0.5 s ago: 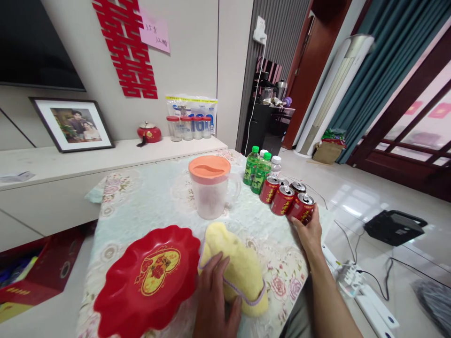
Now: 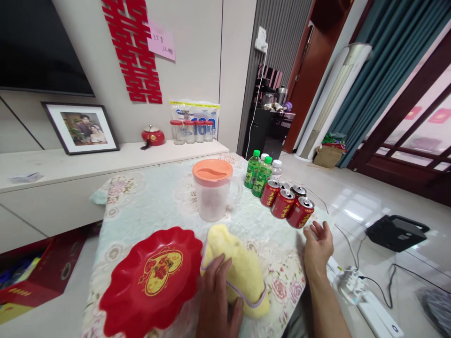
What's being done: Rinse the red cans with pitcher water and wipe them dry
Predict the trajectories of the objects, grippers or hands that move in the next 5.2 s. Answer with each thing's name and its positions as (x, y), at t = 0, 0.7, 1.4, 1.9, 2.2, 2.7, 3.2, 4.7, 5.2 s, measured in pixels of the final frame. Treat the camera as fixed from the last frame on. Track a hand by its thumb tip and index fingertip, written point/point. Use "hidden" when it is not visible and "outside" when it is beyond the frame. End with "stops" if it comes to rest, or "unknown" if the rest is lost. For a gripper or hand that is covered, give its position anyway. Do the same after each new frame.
yellow cloth: (235, 268) (226, 284) (205, 290) (237, 270) (223, 284) stops
left hand: (229, 292)/(229, 263) (237, 315)/(242, 275) (150, 325)/(163, 307) (134, 319)/(152, 289) outside/(120, 301) outside/(112, 317) outside/(117, 316) (171, 320)/(173, 289) (214, 211)/(182, 173)
right hand: (304, 223)/(322, 218) (247, 249)/(245, 250) (238, 277)/(232, 251) (254, 259)/(259, 238) (207, 314)/(214, 270) (203, 316)/(214, 270) (207, 312)/(215, 270) (218, 206)/(219, 211) (208, 174)/(214, 170)

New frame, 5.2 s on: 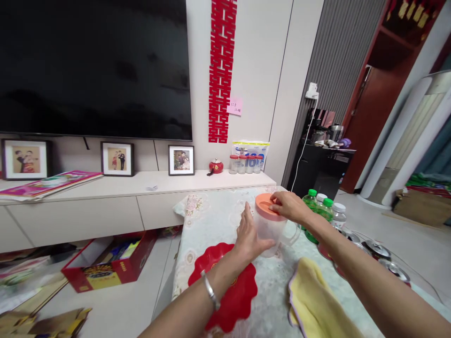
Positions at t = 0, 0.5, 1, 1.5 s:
left hand: (273, 245)/(246, 202) (287, 223)/(255, 197) stops

